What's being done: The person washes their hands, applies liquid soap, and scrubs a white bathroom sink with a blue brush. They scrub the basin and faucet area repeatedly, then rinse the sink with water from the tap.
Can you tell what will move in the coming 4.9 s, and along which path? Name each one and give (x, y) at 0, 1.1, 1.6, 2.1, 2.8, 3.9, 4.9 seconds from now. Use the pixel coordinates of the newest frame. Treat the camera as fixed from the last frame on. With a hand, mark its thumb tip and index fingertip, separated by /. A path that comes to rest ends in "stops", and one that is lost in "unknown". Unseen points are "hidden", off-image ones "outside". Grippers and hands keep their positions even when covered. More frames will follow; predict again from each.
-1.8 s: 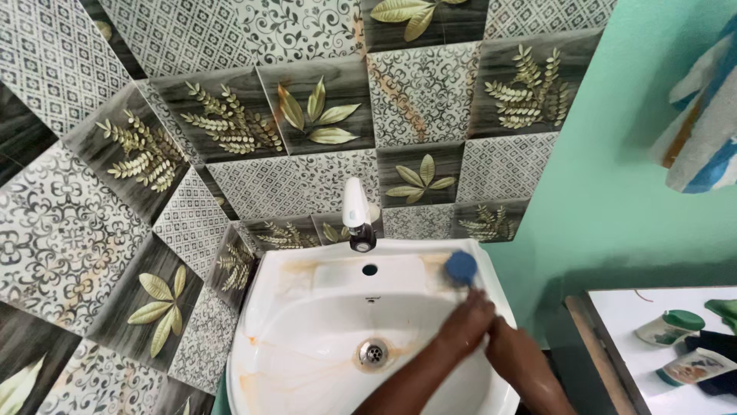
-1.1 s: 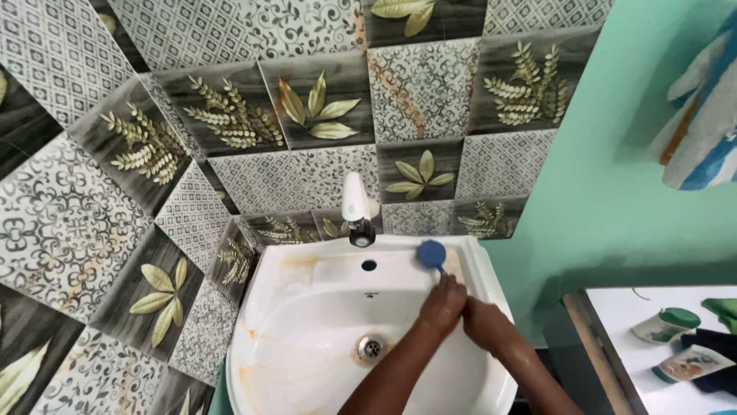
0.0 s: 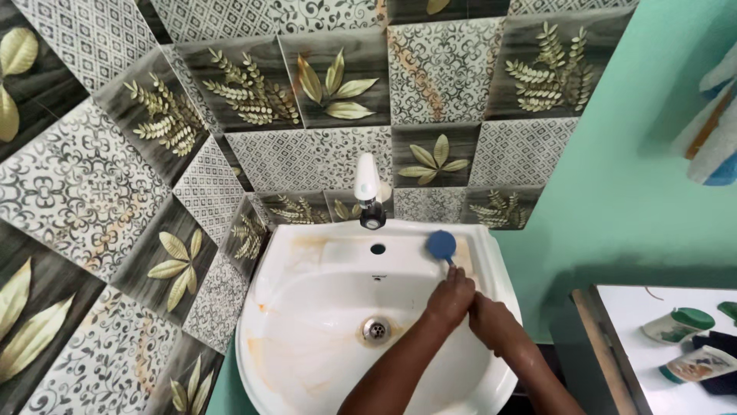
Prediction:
blue scrub brush: (454, 269) (463, 267) (457, 262) (442, 254) (428, 274) (434, 286) (442, 289)
left hand: (465, 295)/(467, 289) (478, 293)/(477, 287) (470, 283)/(470, 277) (457, 273)/(457, 271) (436, 295)/(436, 287) (440, 307)/(441, 303) (451, 309)/(453, 307)
right hand: (480, 308)/(476, 310) (495, 302)/(488, 301) (496, 296)/(493, 303) (476, 282)/(470, 287) (449, 309)/(445, 297) (448, 315)/(442, 312) (468, 319)/(463, 317)

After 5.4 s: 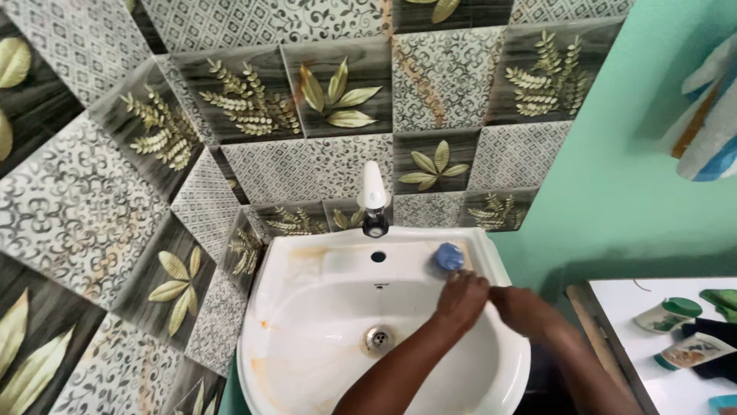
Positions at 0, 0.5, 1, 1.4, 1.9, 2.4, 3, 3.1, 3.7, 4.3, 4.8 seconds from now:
blue scrub brush: (468, 273) (474, 278) (480, 270) (476, 268) (475, 290) (409, 263) (335, 271) (359, 271) (301, 288) (272, 309) (256, 339)
left hand: (479, 289)/(478, 286) (486, 303)/(488, 301) (492, 283)/(492, 281) (490, 288)/(491, 289) (481, 314)/(482, 308) (417, 285)/(416, 272) (351, 296)/(354, 296) (368, 290)/(369, 288) (312, 300)/(312, 297) (286, 320)/(289, 318) (276, 357)/(274, 347)
right hand: (491, 293)/(481, 295) (502, 312)/(500, 313) (507, 294)/(500, 295) (504, 294)/(497, 296) (497, 324)/(496, 322) (436, 306)/(429, 281) (361, 306)/(352, 296) (377, 306)/(372, 295) (320, 318)/(316, 313) (293, 343)/(286, 321) (286, 385)/(280, 371)

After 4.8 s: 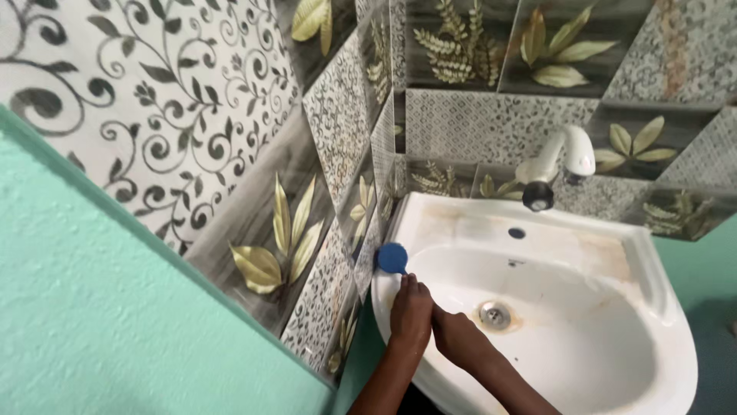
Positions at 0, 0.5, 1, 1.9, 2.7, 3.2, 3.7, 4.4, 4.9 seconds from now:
blue scrub brush: (407, 277) (426, 321) (478, 342) (455, 299) (449, 304) (470, 339) (502, 356) (456, 305) (483, 333)
left hand: (420, 297)/(419, 288) (443, 341)/(440, 337) (490, 360)/(485, 348) (445, 321)/(415, 293) (455, 325)/(456, 312) (483, 349)/(483, 352) (514, 364)/(514, 367) (462, 316)/(461, 316) (495, 336)/(495, 336)
right hand: (439, 324)/(429, 311) (467, 368)/(457, 360) (522, 390)/(508, 361) (472, 329)/(469, 309) (463, 328)/(455, 324) (503, 364)/(495, 367) (546, 376)/(537, 375) (474, 333)/(466, 324) (510, 342)/(515, 356)

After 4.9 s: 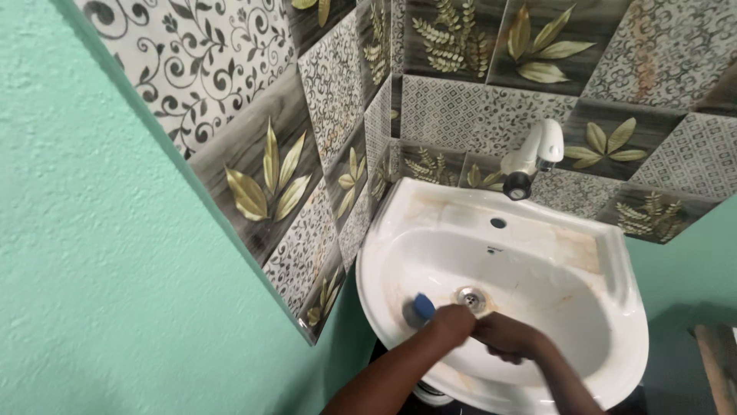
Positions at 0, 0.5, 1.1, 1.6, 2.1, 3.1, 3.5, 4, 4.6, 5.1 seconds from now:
blue scrub brush: (449, 320) (462, 340) (471, 342) (447, 307) (443, 296) (489, 334) (466, 291) (453, 275) (454, 265) (480, 283)
left hand: (462, 326)/(461, 326) (478, 345)/(476, 348) (485, 362)/(481, 356) (459, 326)/(456, 325) (453, 314)/(448, 310) (495, 345)/(490, 344) (470, 296)/(468, 296) (461, 295)/(458, 292) (461, 282)/(461, 281) (482, 305)/(485, 303)
right hand: (471, 328)/(475, 342) (492, 345)/(500, 355) (497, 352)/(497, 357) (470, 337)/(465, 327) (467, 321)/(464, 327) (508, 339)/(515, 346) (490, 298)/(477, 291) (472, 301)/(465, 294) (470, 299)/(467, 300) (493, 316)/(488, 305)

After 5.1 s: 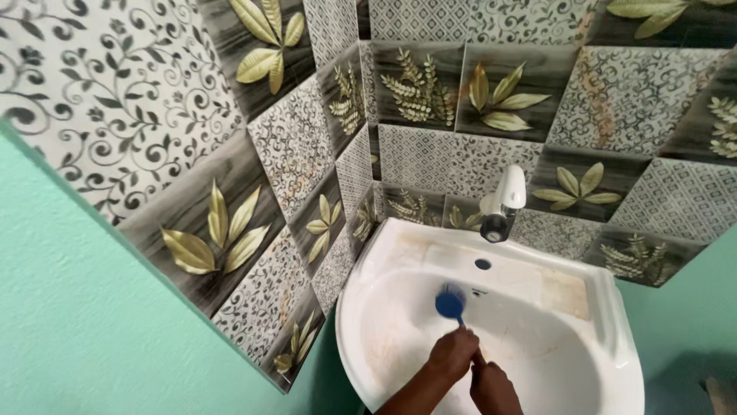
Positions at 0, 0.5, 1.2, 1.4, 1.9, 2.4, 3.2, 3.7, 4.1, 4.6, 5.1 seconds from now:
blue scrub brush: (463, 329) (436, 339) (427, 312) (419, 332) (418, 335) (419, 343) (430, 334) (463, 360) (484, 338) (492, 366) (522, 333)
left hand: (465, 352)/(469, 350) (442, 356)/(443, 356) (439, 336)/(439, 339) (433, 345)/(433, 349) (429, 353)/(430, 355) (432, 355)/(433, 357) (448, 352)/(447, 349) (471, 378)/(477, 377) (491, 357)/(496, 352) (500, 380)/(507, 378) (530, 361)/(531, 350)
right hand: (476, 364)/(472, 353) (453, 364)/(449, 363) (447, 355)/(443, 354) (441, 360)/(435, 357) (441, 366)/(436, 365) (441, 368)/(437, 368) (455, 371)/(451, 373) (484, 389)/(477, 384) (507, 375)/(496, 360) (515, 394)/(505, 385) (545, 387)/(543, 375)

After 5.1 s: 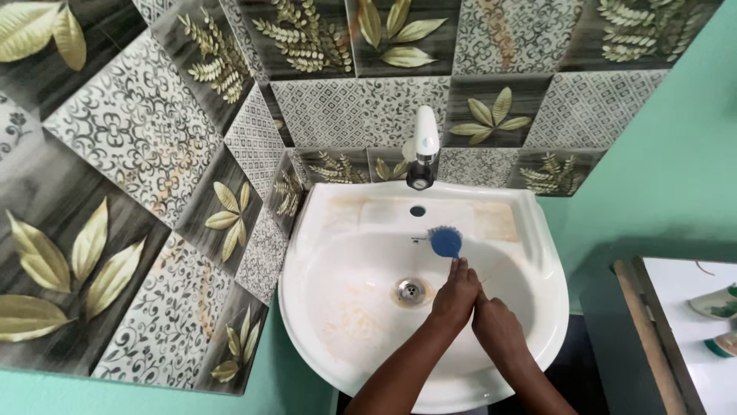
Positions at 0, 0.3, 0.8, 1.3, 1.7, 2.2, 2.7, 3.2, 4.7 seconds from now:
blue scrub brush: (458, 265) (460, 309) (440, 303) (409, 325) (466, 339) (398, 280) (423, 295) (425, 296) (454, 310)
left hand: (468, 288)/(468, 279) (466, 324)/(473, 326) (452, 315)/(446, 316) (421, 338)/(418, 338) (460, 353)/(450, 345) (404, 292)/(404, 291) (443, 323)/(429, 298) (442, 330)/(423, 303) (472, 324)/(465, 310)
right hand: (483, 309)/(481, 299) (478, 333)/(469, 327) (472, 317)/(472, 320) (426, 331)/(431, 342) (488, 333)/(488, 333) (436, 298)/(429, 293) (447, 316)/(439, 305) (442, 319)/(437, 305) (466, 335)/(471, 335)

